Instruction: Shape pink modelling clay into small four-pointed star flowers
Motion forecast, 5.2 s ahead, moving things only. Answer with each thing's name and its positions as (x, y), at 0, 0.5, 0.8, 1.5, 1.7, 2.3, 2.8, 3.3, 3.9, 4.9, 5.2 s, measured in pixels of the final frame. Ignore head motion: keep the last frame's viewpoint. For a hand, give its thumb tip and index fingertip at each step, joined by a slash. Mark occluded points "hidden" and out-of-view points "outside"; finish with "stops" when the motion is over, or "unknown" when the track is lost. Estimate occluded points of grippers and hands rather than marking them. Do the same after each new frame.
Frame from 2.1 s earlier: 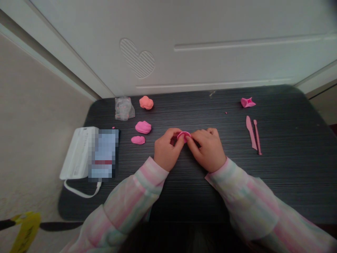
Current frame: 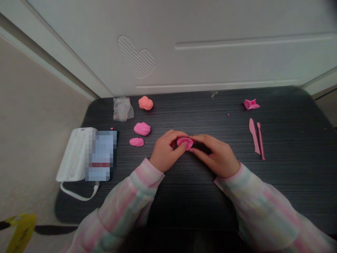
left hand: (186, 144)/(189, 139) (188, 143)/(185, 143) (190, 144)/(188, 143) (188, 143)/(187, 146) (187, 142)/(186, 146) (186, 142)/(188, 141) (185, 140)/(187, 137) stops
right hand: (191, 150)/(187, 141) (192, 149)/(189, 138) (192, 146)/(190, 147) (192, 145)/(192, 145) (191, 144)/(190, 147) (188, 143)/(187, 146) (187, 142)/(189, 148) (188, 142)/(194, 152) (190, 142)/(189, 144) (189, 143)/(188, 141) (189, 142)/(189, 145)

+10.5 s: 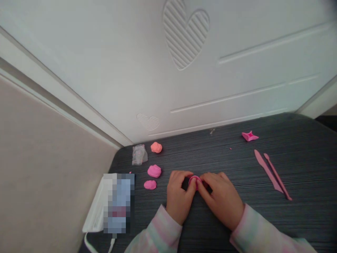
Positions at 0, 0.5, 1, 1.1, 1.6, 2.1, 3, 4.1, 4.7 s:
left hand: (194, 179)/(195, 178) (194, 179)/(197, 181) (194, 179)/(195, 181) (194, 179)/(196, 180) (194, 179)/(196, 178) (193, 179)/(191, 172) (189, 187)/(196, 176) (193, 184)/(196, 180) (192, 181)/(189, 172)
right hand: (199, 181)/(200, 188) (197, 182)/(196, 183) (198, 180)/(198, 181) (198, 180)/(200, 183) (198, 179)/(200, 180) (199, 179)/(202, 184) (205, 181)/(195, 174) (201, 183)/(198, 176) (201, 188)/(192, 179)

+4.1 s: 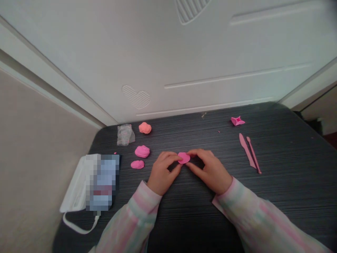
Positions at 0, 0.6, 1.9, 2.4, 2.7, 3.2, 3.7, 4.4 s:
left hand: (180, 164)/(184, 160) (180, 161)/(177, 153) (184, 165)/(184, 167) (182, 164)/(183, 167) (182, 164)/(185, 162) (183, 163)/(182, 165) (183, 162)/(183, 163) (181, 161)/(182, 161)
right hand: (188, 163)/(186, 157) (188, 168)/(181, 159) (185, 163)/(183, 164) (186, 164)/(185, 165) (185, 165)/(185, 166) (186, 163)/(188, 167) (187, 162)/(189, 167) (185, 164)/(185, 162)

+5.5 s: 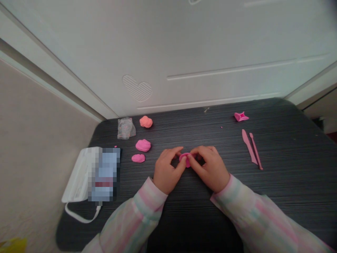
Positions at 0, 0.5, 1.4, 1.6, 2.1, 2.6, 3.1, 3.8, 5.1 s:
left hand: (184, 158)/(185, 151) (180, 156)/(183, 152) (184, 157)/(182, 157) (186, 158)/(181, 156) (185, 159)/(180, 156) (185, 158)/(181, 157) stops
right hand: (189, 156)/(190, 159) (193, 159)/(185, 151) (187, 164)/(184, 154) (187, 164)/(184, 157) (187, 164)/(184, 157) (186, 163)/(182, 158) (186, 163)/(184, 160) (187, 161)/(186, 161) (187, 161)/(187, 161)

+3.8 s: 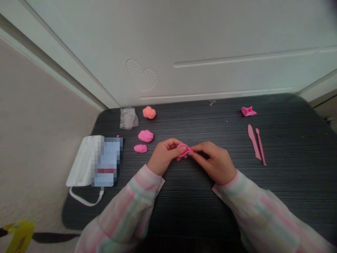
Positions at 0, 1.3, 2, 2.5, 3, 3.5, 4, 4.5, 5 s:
flattened pink clay piece: (184, 150) (184, 150) (186, 148) (184, 145) (193, 149) (194, 149) (189, 142) stops
left hand: (188, 148)/(185, 150) (188, 147)/(186, 150) (185, 145)/(186, 146) (184, 144)/(181, 144) (187, 152)/(187, 138) (188, 153)/(191, 149) (184, 145)/(183, 143) stops
right hand: (190, 153)/(189, 153) (190, 153)/(190, 153) (194, 150)/(192, 148) (193, 151)/(193, 140) (194, 149)/(193, 145) (193, 149)/(194, 141) (196, 147)/(197, 140) (194, 149)/(191, 141) (194, 149)/(191, 143)

